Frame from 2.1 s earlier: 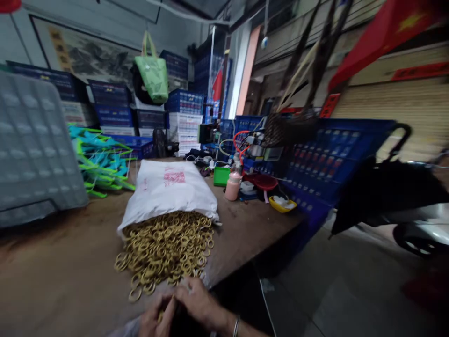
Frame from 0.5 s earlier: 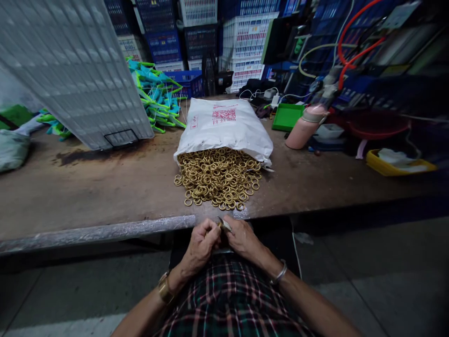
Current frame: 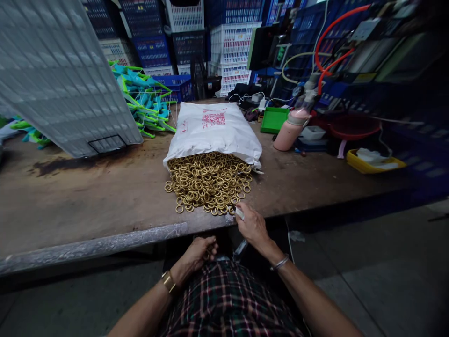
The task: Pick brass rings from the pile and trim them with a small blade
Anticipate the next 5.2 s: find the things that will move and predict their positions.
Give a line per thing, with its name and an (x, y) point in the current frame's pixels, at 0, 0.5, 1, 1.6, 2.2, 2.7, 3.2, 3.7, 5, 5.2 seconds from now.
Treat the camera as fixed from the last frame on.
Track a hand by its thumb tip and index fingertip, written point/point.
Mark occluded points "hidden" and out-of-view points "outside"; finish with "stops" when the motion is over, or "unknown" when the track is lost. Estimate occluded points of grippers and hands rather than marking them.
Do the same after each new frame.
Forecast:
small blade with white handle: (239, 213) (235, 211) (233, 220) (235, 215) (225, 228) (233, 210) (237, 211) (227, 215) (229, 220) (229, 212)
brass ring: hidden hidden (224, 218) (222, 223) (218, 225) (214, 228) (211, 230) hidden hidden hidden
brass ring: hidden hidden hidden hidden hidden hidden hidden (218, 217) (221, 229) hidden
left hand: (219, 237)/(216, 244) (227, 247)/(228, 253) (222, 217)/(223, 225) (222, 222)/(222, 229) (220, 223)/(218, 232) (216, 222)/(220, 228) (215, 216)/(217, 222) (219, 220)/(222, 224) (218, 229)/(219, 240) (212, 222)/(217, 234)
right hand: (238, 214)/(234, 206) (236, 213)/(234, 209) (226, 219)/(225, 218) (227, 215)/(227, 221) (231, 231)/(224, 227) (232, 211)/(232, 208) (235, 211)/(233, 209) (219, 213)/(222, 223) (231, 224)/(226, 223) (230, 213)/(230, 211)

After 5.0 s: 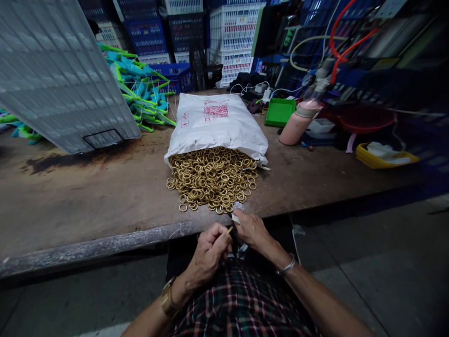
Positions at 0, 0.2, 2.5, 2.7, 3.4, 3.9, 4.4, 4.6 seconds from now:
small blade with white handle: (235, 218) (235, 210) hidden hidden hidden (242, 221) (231, 226) (231, 222)
left hand: (227, 230)/(228, 241) (220, 222)/(225, 234) unknown
right hand: (237, 222)/(232, 220) (236, 211)/(235, 208) unknown

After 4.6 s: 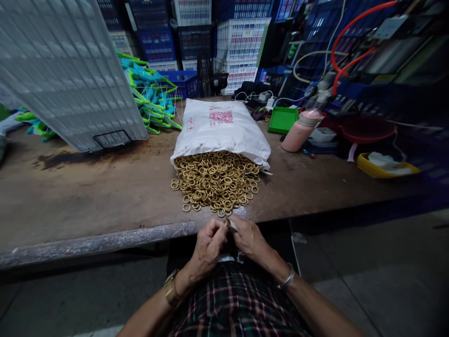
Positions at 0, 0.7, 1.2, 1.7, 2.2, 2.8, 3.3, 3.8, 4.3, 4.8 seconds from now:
small blade with white handle: (232, 225) (230, 208) (235, 206) (222, 213) (234, 210) (229, 216) (224, 224) (222, 224) (254, 198) (254, 193)
brass ring: hidden hidden hidden hidden (221, 214) (220, 217) (216, 219) (215, 222) hidden hidden
left hand: (227, 229)/(227, 239) (216, 223)/(220, 221) (211, 219)/(212, 226) (211, 217)/(213, 226) (219, 218)/(217, 216) (220, 218)/(223, 226) (217, 217)/(219, 224) (216, 220)/(217, 231) (213, 218)/(220, 228) (214, 221)/(215, 226)
right hand: (236, 229)/(229, 228) (228, 209)/(228, 202) (233, 207)/(232, 201) (224, 215)/(221, 210) (225, 211)/(227, 214) (220, 215)/(224, 220) (226, 227)/(219, 227) (227, 229)/(220, 225) (252, 200)/(251, 196) (255, 197)/(253, 195)

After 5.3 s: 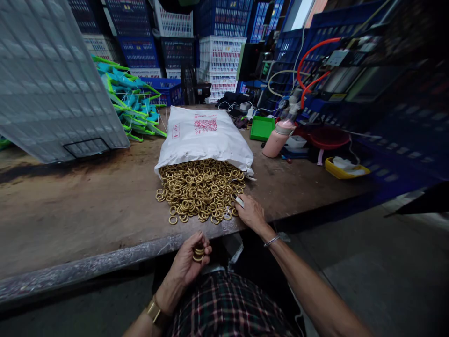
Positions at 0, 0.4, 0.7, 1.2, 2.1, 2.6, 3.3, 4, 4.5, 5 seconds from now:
small blade with white handle: (239, 201) (238, 198) (235, 198) (223, 216) (214, 224) (215, 224) (209, 236) (242, 212) (241, 210) (225, 223)
brass ring: hidden hidden hidden (212, 227) (203, 232) (203, 232) (200, 235) hidden hidden hidden
left hand: (202, 232)/(202, 240) (203, 232)/(203, 240) (204, 232)/(203, 240) (209, 235)/(210, 225) (205, 234)/(207, 239) (200, 233)/(205, 239) (201, 234)/(202, 243) (200, 233)/(206, 242) (201, 233)/(203, 240) (204, 232)/(205, 229)
right hand: (237, 202)/(237, 200) (234, 200)/(235, 200) (235, 200)/(235, 200) (214, 222)/(213, 222) (203, 228)/(206, 234) (207, 226)/(208, 235) (213, 241)/(207, 242) (238, 213)/(239, 210) (241, 212)/(240, 216) (215, 229)/(213, 226)

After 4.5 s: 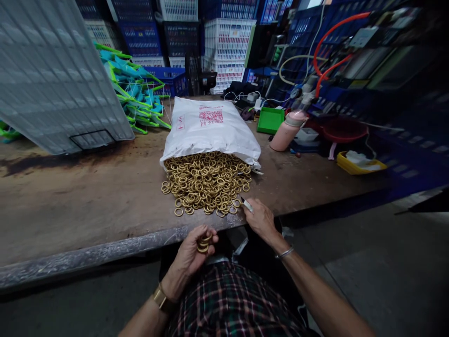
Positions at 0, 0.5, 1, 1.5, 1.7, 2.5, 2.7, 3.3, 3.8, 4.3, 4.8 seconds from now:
small blade with white handle: (247, 204) (231, 217) (225, 219) (222, 222) (222, 221) (217, 230) (216, 232) (215, 231) (245, 200) (241, 200) (222, 219)
brass ring: hidden (220, 227) (213, 226) (211, 230) (211, 228) (208, 227) (207, 227) (206, 228) hidden hidden hidden
left hand: (207, 226)/(208, 233) (210, 225)/(211, 222) (212, 227)/(212, 233) (211, 229)/(214, 237) (210, 228)/(215, 234) (207, 226)/(210, 232) (207, 227)/(210, 229) (207, 227)/(207, 237) (207, 231)/(213, 240) (203, 229)/(207, 235) (207, 222)/(210, 223)
right hand: (247, 206)/(246, 210) (221, 222)/(219, 219) (214, 219)/(217, 230) (213, 223)/(215, 231) (214, 221)/(215, 230) (220, 233)/(216, 233) (221, 234)/(215, 233) (221, 234)/(215, 231) (243, 202)/(242, 201) (241, 201)/(241, 200) (213, 221)/(214, 222)

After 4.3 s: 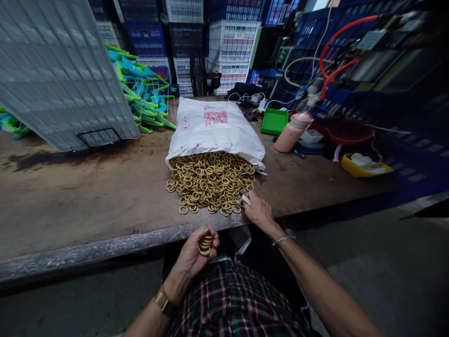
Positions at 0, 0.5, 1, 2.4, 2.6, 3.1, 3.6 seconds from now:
small blade with white handle: (246, 199) (227, 218) (223, 219) (218, 231) (218, 232) (235, 208) (231, 207)
bunch of brass rings: (206, 245) hidden hidden hidden hidden (196, 254) (196, 249)
brass ring: hidden (216, 220) (213, 225) (210, 228) (208, 232) hidden hidden
left hand: (209, 227)/(212, 233) (213, 220)/(215, 221) (214, 224)/(215, 231) (211, 229)/(210, 238) (209, 233)/(207, 242) (201, 228)/(205, 237) (200, 228)/(203, 232)
right hand: (245, 201)/(245, 199) (218, 219)/(219, 221) (215, 220)/(220, 228) (223, 235)/(216, 234) (222, 236)/(215, 232) (233, 208)/(232, 204) (231, 208)/(229, 204)

